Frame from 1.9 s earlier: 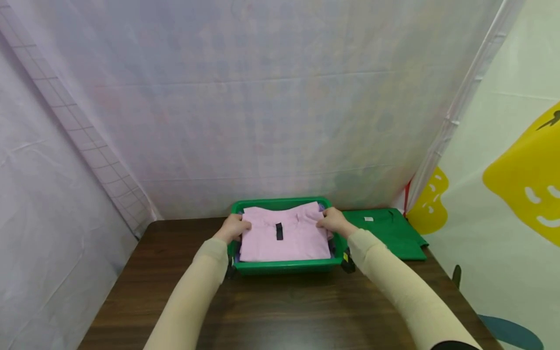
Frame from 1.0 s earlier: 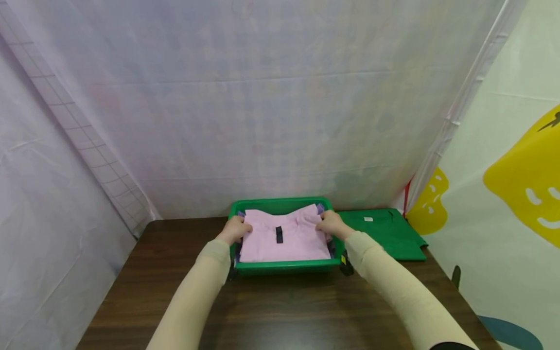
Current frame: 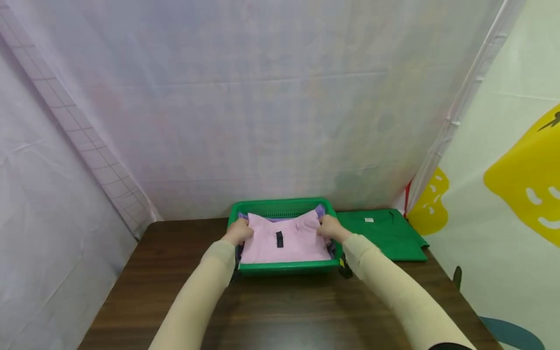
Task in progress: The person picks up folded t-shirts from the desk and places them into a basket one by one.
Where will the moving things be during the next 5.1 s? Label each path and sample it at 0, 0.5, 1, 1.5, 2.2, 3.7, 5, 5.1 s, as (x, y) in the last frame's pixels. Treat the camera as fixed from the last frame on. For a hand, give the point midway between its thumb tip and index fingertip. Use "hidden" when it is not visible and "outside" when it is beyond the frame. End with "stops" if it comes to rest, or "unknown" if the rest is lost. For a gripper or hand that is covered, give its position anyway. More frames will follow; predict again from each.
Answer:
left hand: (257, 230) (258, 231) (258, 229) (256, 223) (267, 225) (272, 225) (385, 261) (388, 266)
right hand: (330, 229) (330, 228) (333, 227) (336, 224) (322, 225) (324, 224) (396, 238) (396, 242)

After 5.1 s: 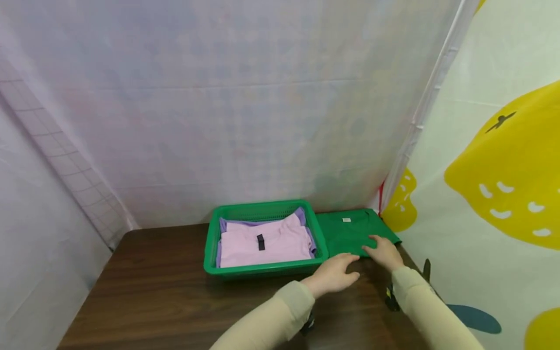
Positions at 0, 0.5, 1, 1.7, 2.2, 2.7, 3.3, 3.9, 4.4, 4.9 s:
green folded t-shirt: (354, 233) (354, 233) (354, 233) (357, 235) (358, 239) (360, 244) (361, 248) (363, 253) stops
left hand: (364, 261) (359, 265) (351, 266) (351, 267) (352, 273) (355, 281) (357, 287) (359, 292) (357, 297) (360, 287)
right hand: (372, 239) (369, 245) (366, 250) (369, 256) (372, 262) (375, 268) (376, 272) (378, 277) (380, 281) (378, 268)

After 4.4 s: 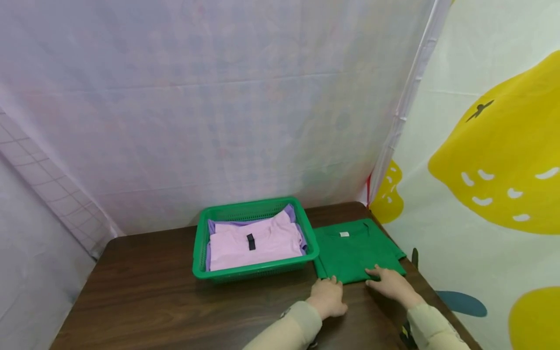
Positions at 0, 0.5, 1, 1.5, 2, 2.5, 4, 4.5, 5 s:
green folded t-shirt: (353, 251) (354, 250) (354, 251) (354, 253) (357, 258) (358, 261) (363, 280) (363, 286) (364, 290)
left hand: (349, 291) (352, 281) (351, 278) (353, 280) (354, 285) (354, 287) (358, 307) (357, 296) unknown
right hand: (370, 273) (368, 260) (368, 253) (369, 256) (372, 262) (373, 267) (380, 284) (381, 290) (382, 295)

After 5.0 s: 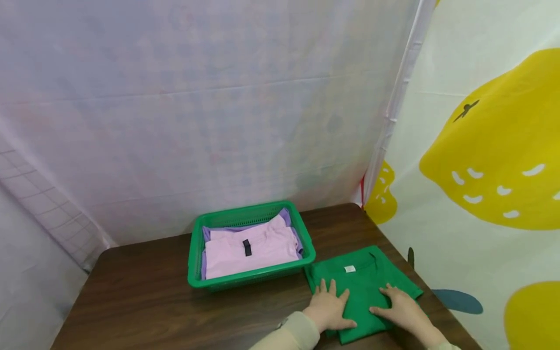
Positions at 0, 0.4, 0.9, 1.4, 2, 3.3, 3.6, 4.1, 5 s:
green folded t-shirt: (361, 292) (361, 291) (362, 295) (361, 298) (359, 301) (347, 309) (345, 309) (341, 311) (326, 314)
right hand: (380, 295) (379, 288) (380, 292) (381, 296) (374, 298) (359, 311) (357, 312) (354, 313) (337, 316)

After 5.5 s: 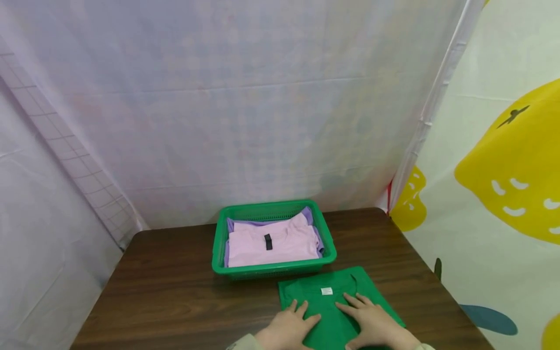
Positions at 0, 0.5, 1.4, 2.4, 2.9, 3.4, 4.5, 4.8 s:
green folded t-shirt: (334, 316) (325, 317) (310, 317) (294, 319) (289, 320) stops
left hand: (327, 330) (318, 331) (302, 331) (284, 333) (279, 335) (277, 330) (250, 306) (251, 309)

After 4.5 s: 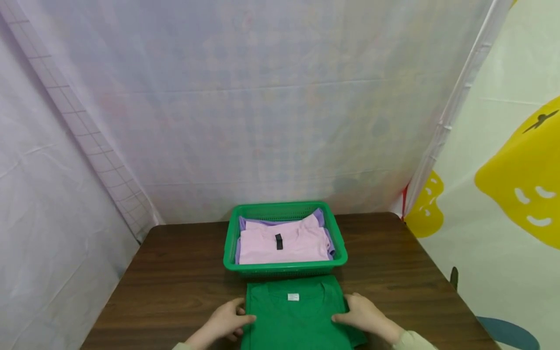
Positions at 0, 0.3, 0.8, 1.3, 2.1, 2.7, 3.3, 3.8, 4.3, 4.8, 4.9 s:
left hand: (259, 304) (260, 307) (264, 310) (273, 315) (270, 315) (268, 312) (264, 311) (264, 309) stops

